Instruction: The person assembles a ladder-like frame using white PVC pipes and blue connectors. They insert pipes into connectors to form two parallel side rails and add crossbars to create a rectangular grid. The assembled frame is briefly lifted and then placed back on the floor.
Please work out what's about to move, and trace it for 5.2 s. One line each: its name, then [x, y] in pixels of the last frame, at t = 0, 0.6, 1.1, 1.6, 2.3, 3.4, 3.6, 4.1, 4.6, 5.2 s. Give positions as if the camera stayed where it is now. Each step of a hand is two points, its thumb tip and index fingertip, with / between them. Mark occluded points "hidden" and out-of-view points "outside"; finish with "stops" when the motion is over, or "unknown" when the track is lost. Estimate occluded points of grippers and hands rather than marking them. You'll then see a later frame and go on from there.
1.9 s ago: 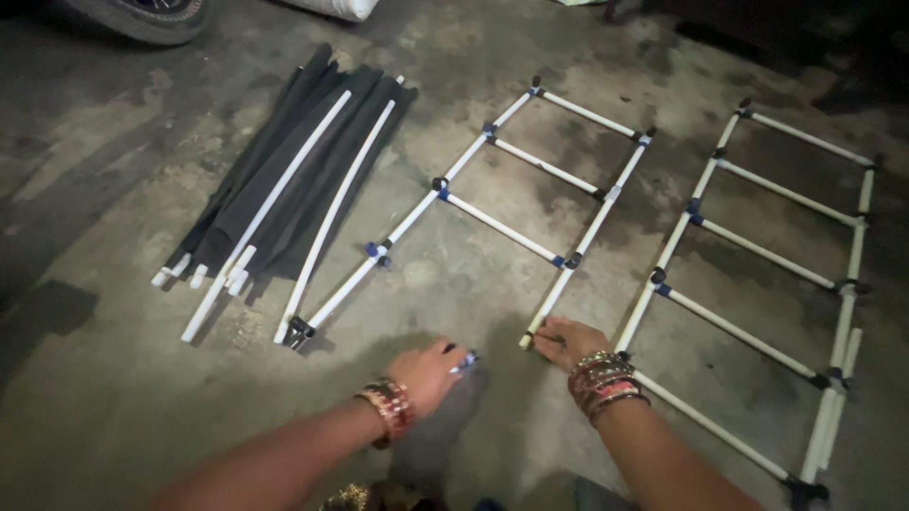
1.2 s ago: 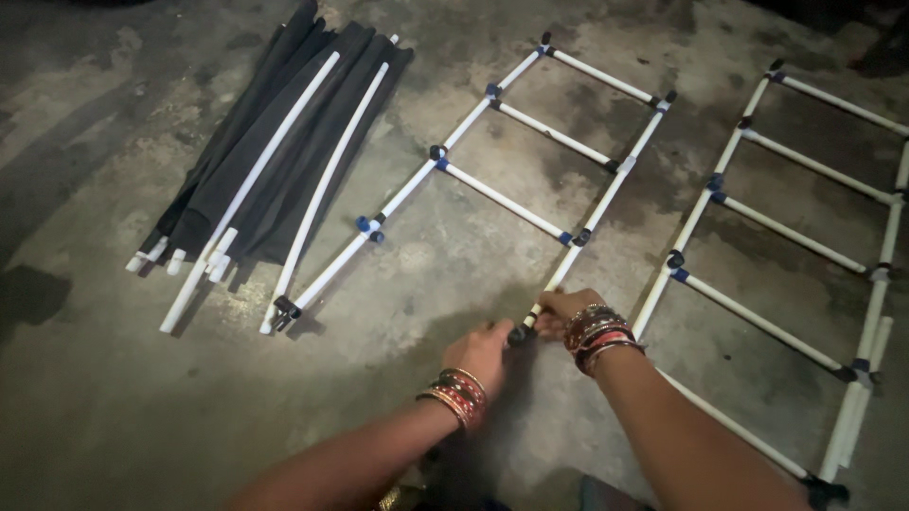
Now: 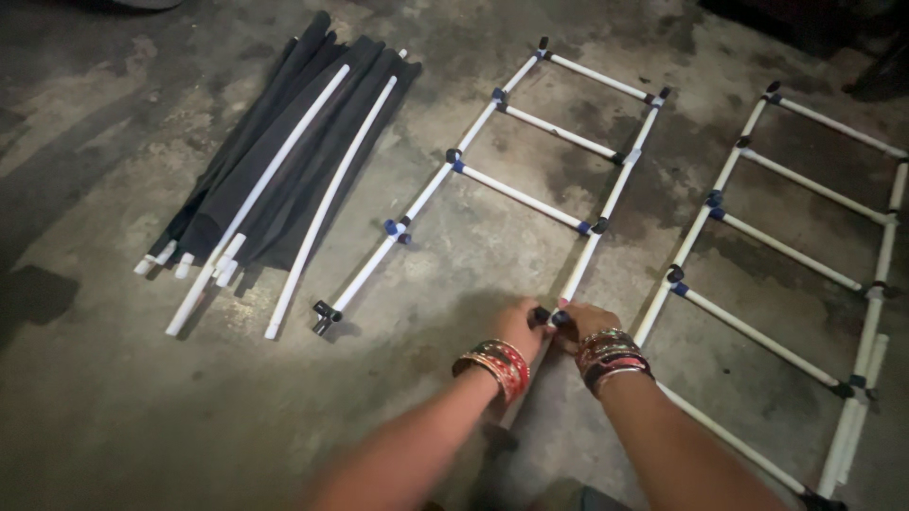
white pipe with end connectors: [524, 380] [530, 368] [542, 374] [542, 374] [542, 374] [542, 374] [542, 374] [542, 374] [536, 387] [531, 379]
short white PVC pipe: [861, 412] [861, 412] [861, 412] [861, 412] [866, 394] [877, 217] [676, 191] [447, 251] [460, 263] [464, 272]
left hand: [548, 329]/[539, 314] [386, 245]/[381, 222] [448, 227]/[436, 219] [752, 390]/[765, 362] [750, 381]/[764, 368] [816, 257]/[764, 269] [712, 205]/[701, 219] [489, 267]/[487, 276] [498, 279]/[493, 282] [505, 287]/[501, 288]
right hand: [560, 298]/[557, 315] [556, 292]/[558, 296] [621, 291]/[618, 297] [800, 401]/[803, 404] [809, 429]/[803, 440] [860, 315]/[859, 299] [747, 291]/[739, 270] [608, 310]/[606, 309] [561, 313]/[563, 324] [554, 315]/[557, 323]

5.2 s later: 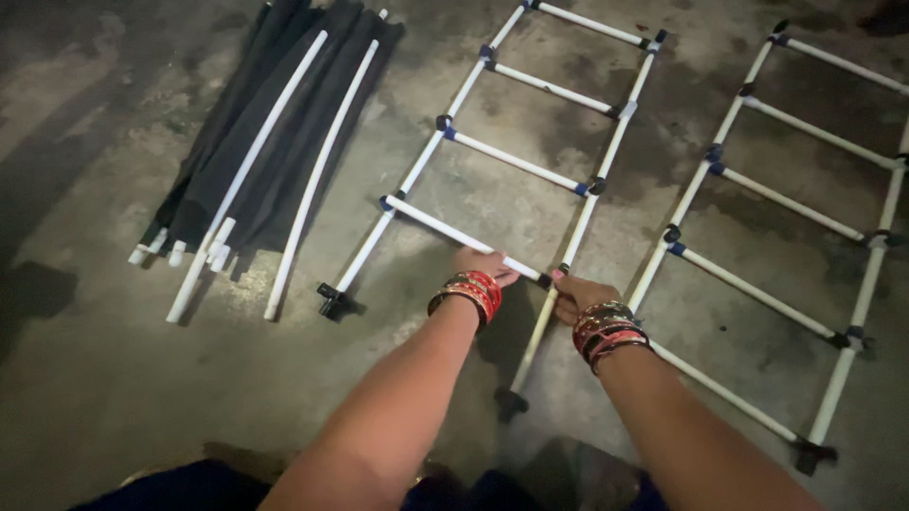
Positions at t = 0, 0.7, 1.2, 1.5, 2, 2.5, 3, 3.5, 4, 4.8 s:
partly built white pipe ladder frame: [517, 162] [517, 161] [514, 162] [512, 159] [515, 158] [519, 159] [524, 156] [523, 154] [528, 160] [525, 131]
white pipe with end connectors: [535, 338] [535, 340] [535, 344] [533, 338] [541, 343] [545, 350] [547, 349] [545, 349] [549, 348] [558, 304]
short white PVC pipe: [464, 238] [471, 243] [469, 248] [469, 240] [474, 242] [475, 248] [480, 245] [480, 241] [484, 247] [478, 214]
left hand: [508, 252]/[504, 253] [384, 224]/[369, 200] [386, 216]/[382, 197] [391, 213]/[384, 182] [400, 196]/[396, 197] [401, 206]/[398, 204] [404, 205]/[404, 202] [408, 208]/[401, 206] [410, 221]/[397, 193] [550, 220]/[554, 177]
right hand: [557, 275]/[561, 284] [554, 272]/[556, 281] [553, 273]/[555, 285] [552, 273]/[555, 287] [551, 273]/[551, 287] [550, 275]/[555, 283] [556, 272]/[557, 278] [553, 266]/[561, 275] [553, 271]/[581, 277] [641, 252]/[644, 254]

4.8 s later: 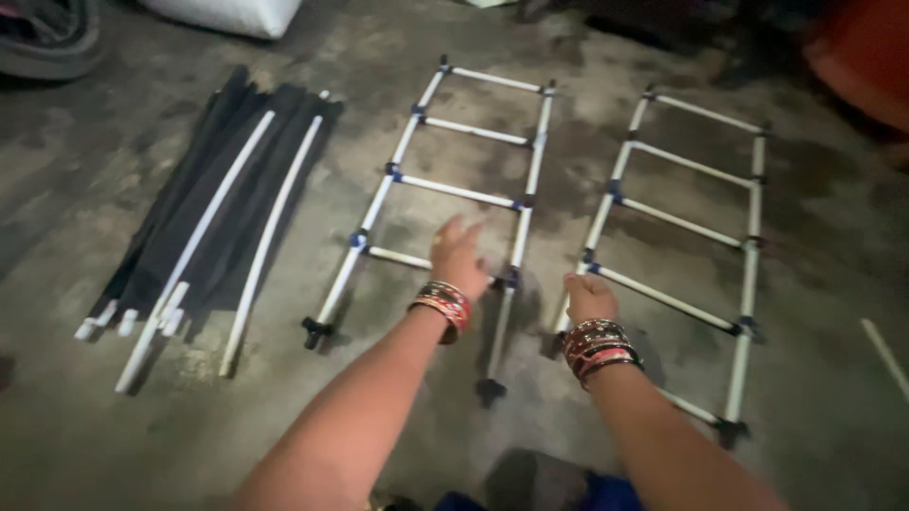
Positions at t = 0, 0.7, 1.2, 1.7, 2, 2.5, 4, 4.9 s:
partly built white pipe ladder frame: [457, 190] [457, 190] [457, 190] [457, 190] [457, 190] [457, 190] [476, 196] [473, 194]
white pipe with end connectors: [500, 335] [500, 335] [500, 335] [500, 335] [500, 335] [500, 335] [525, 328] [523, 318]
short white PVC pipe: [895, 369] [895, 369] [908, 404] [851, 380] [845, 383] [841, 371] [322, 283] [328, 281]
left hand: [484, 261]/[481, 225] [736, 350]/[743, 314] [749, 344]/[765, 318] [752, 339]/[760, 312] [714, 329]/[729, 298] [691, 330]/[697, 297] [355, 297]/[351, 306] [355, 299]/[351, 305]
right hand: [569, 280]/[573, 283] [805, 365]/[837, 374] [894, 488]/[903, 483] [837, 454]/[852, 456] [827, 472]/[842, 474] [802, 438]/[814, 440] [509, 385]/[516, 378] [520, 356]/[504, 362]

